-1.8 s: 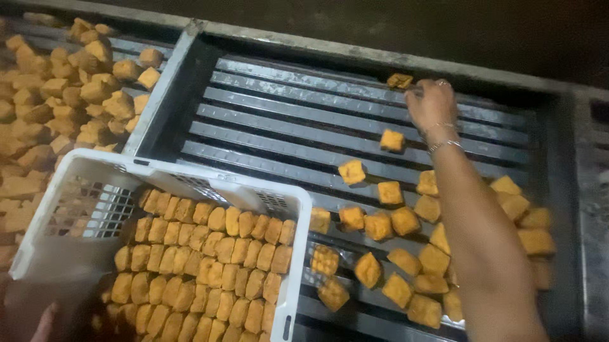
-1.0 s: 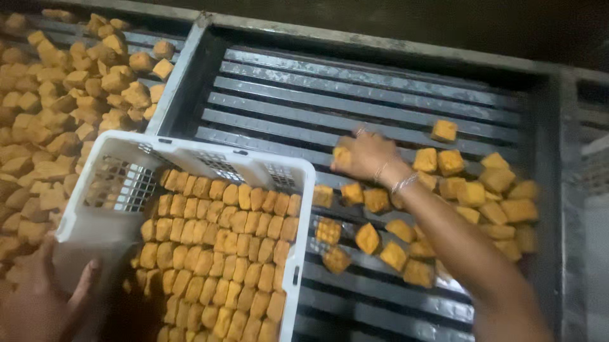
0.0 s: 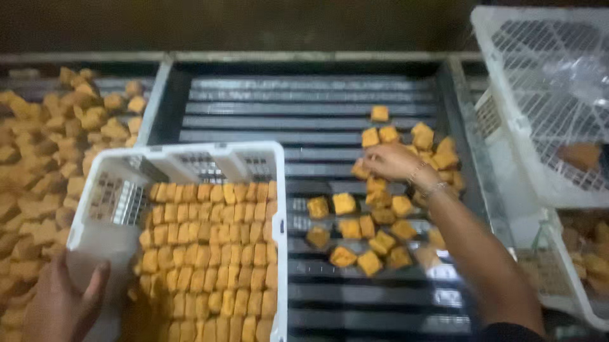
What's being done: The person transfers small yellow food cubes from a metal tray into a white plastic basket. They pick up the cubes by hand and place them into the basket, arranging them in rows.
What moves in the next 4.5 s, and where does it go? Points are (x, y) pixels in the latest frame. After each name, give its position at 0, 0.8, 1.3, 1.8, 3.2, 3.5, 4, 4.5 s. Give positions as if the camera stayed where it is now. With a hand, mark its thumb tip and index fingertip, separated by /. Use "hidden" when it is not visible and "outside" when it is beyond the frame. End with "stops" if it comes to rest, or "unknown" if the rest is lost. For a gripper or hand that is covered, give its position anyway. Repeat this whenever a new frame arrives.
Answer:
white plastic basket: (186, 256) (166, 292) (178, 283) (180, 282) (182, 259) (180, 257) (186, 271) (187, 284)
bunch of yellow food cubes: hidden hidden hidden outside outside (461, 336) (478, 304) (425, 282)
left hand: (103, 267)/(58, 255) (96, 273)/(50, 259) (103, 272)/(71, 261) (107, 273)/(77, 261) (111, 258)/(113, 265) (107, 258)/(108, 270) (116, 273)/(92, 263) (114, 279)/(81, 269)
right hand: (358, 165)/(367, 170) (304, 221)/(307, 189) (344, 296)/(352, 262) outside outside/(465, 338) outside/(466, 334) (467, 315)/(486, 302) (423, 295)/(442, 279)

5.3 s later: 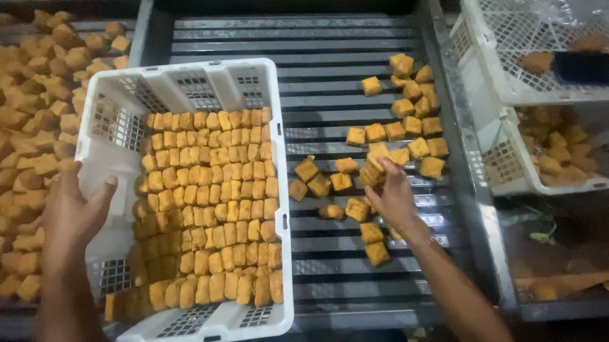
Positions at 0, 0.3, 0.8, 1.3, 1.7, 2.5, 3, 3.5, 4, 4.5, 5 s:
white plastic basket: (188, 199) (186, 198) (195, 197) (208, 186) stops
bunch of yellow food cubes: (374, 167) (352, 204) (366, 187) (246, 236) (248, 239) (271, 245) stops
bunch of yellow food cubes: hidden (405, 209) (405, 209) (405, 209) (405, 209) (414, 202) (397, 228) (390, 205) (434, 166) (388, 163) (358, 160)
left hand: (112, 179)/(72, 164) (112, 178)/(74, 160) (134, 175)/(98, 156) (211, 211)/(223, 196) (237, 256)/(239, 244) (235, 260)/(233, 240) (236, 263)/(233, 239) (234, 262)/(232, 239) (232, 261)/(229, 246) (238, 261)/(235, 240) (233, 256)/(222, 237)
right hand: (365, 188)/(380, 157) (354, 225)/(350, 203) (365, 213)/(368, 181) (291, 249)/(251, 234) (261, 246)/(249, 233) (410, 206)/(416, 194) (388, 241)/(395, 221) (385, 217)/(397, 199) (419, 178)/(443, 160) (377, 183)/(407, 160) (350, 174)/(371, 149)

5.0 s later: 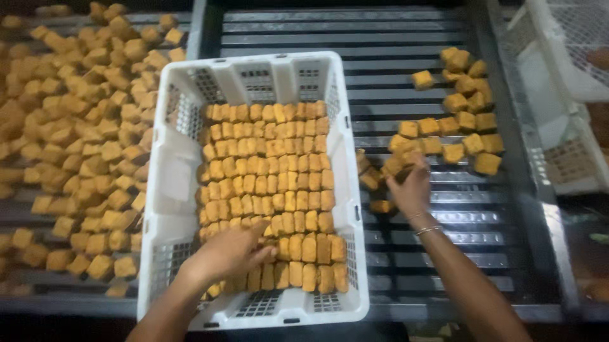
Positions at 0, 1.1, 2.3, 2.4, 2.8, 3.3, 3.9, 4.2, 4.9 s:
white plastic basket: (255, 190) (255, 190) (225, 194) (223, 192) (222, 190) (229, 190) (232, 184) (229, 183) (238, 187)
bunch of yellow food cubes: (400, 163) (255, 238) (198, 252) (198, 252) (198, 252) (198, 252) hidden hidden hidden
bunch of yellow food cubes: (381, 206) hidden (353, 212) (354, 223) (363, 224) (338, 158) (338, 177) (431, 136) (430, 116)
left hand: (273, 250)/(262, 231) (258, 228)/(259, 228) (148, 160)/(136, 155) (145, 164)/(135, 159) (153, 162)/(143, 157) (162, 160)/(148, 155) (173, 158)/(159, 153) (170, 158)/(158, 152) (178, 156)/(166, 148)
right hand: (388, 177)/(414, 152) (274, 243)/(252, 235) (359, 222)/(355, 211) (361, 234)/(359, 222) (365, 240)/(363, 223) (335, 168)/(340, 153) (332, 190)/(339, 173) (412, 150)/(441, 133) (414, 135)/(436, 108)

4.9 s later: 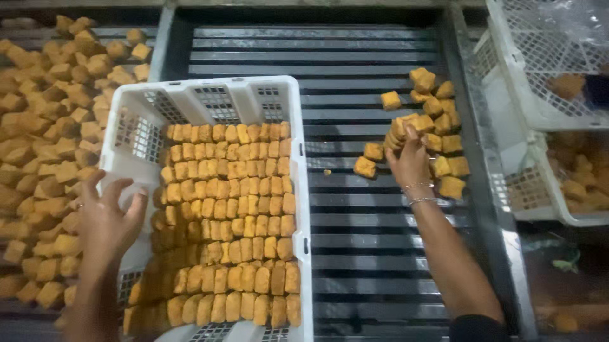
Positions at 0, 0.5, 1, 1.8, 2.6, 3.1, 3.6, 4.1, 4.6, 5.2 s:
white plastic basket: (209, 219) (219, 216) (205, 207) stops
bunch of yellow food cubes: (403, 131) (411, 112) (238, 232) (259, 244) stops
bunch of yellow food cubes: hidden hidden (446, 171) (446, 171) (434, 163) (440, 142) (415, 152) (386, 129) (369, 129) (354, 144)
left hand: (141, 192)/(128, 183) (168, 195)/(153, 181) (209, 231)/(222, 220) (223, 257)/(225, 244) (220, 247)/(220, 240) (224, 247)/(222, 240) (226, 247)/(226, 234) (221, 250)/(222, 235) (207, 260)/(217, 238) (214, 244)/(211, 237)
right hand: (389, 150)/(409, 124) (392, 134)/(432, 98) (280, 246)/(237, 242) (251, 220)/(238, 209) (425, 169)/(437, 156) (430, 155)/(443, 140) (404, 168)/(420, 144) (379, 151)/(390, 126) (368, 150)/(379, 116) (360, 167)/(355, 137)

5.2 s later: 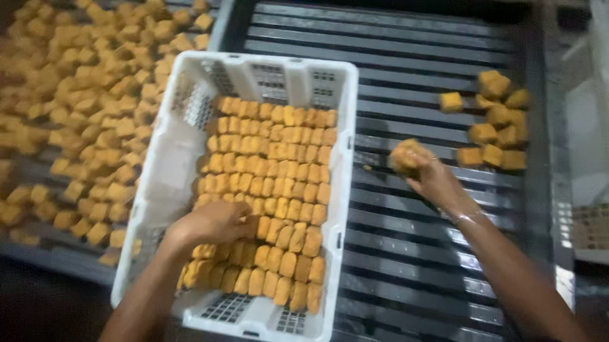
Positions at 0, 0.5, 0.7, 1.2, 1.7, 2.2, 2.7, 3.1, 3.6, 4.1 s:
white plastic basket: (247, 195) (247, 195) (247, 195) (247, 195) (247, 195) (247, 195) (247, 195) (233, 189) (232, 178) (235, 173)
bunch of yellow food cubes: (407, 158) (319, 161) (233, 218) (248, 235) (228, 236) hidden hidden hidden hidden hidden
bunch of yellow food cubes: hidden hidden hidden hidden hidden hidden hidden (484, 163) (510, 179) (498, 194)
left hand: (249, 228)/(247, 220) (210, 186)/(215, 167) (180, 192)/(184, 173) (246, 217)/(237, 232) (228, 216)/(199, 225) (217, 207)/(207, 201) (178, 203)/(179, 179) (157, 147)/(136, 144) (166, 143)/(141, 138) (170, 138)/(148, 134)
right hand: (408, 183)/(410, 151) (315, 205)/(328, 155) (243, 235)/(224, 196) (271, 245)/(267, 230) (266, 201)/(263, 182) (502, 86)/(508, 80) (456, 124)/(469, 106) (444, 181)/(467, 158) (504, 187)/(509, 178) (503, 201)/(511, 187)

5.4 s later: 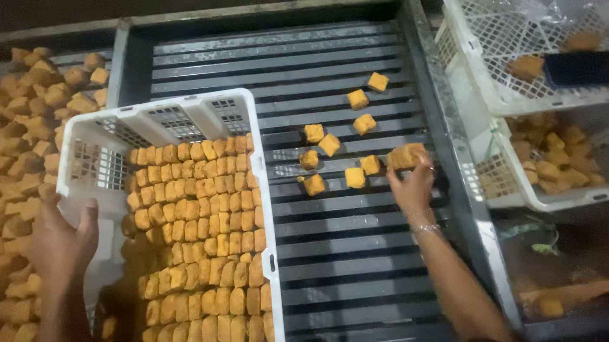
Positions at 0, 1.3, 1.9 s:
white plastic basket: (171, 233) (172, 234) (199, 230)
bunch of yellow food cubes: (406, 157) (360, 158) (350, 142)
left hand: (88, 206)/(53, 203) (128, 201)/(103, 186) (187, 198)/(179, 187)
right hand: (385, 171)/(409, 152) (354, 174)/(376, 151) (336, 172)/(366, 134)

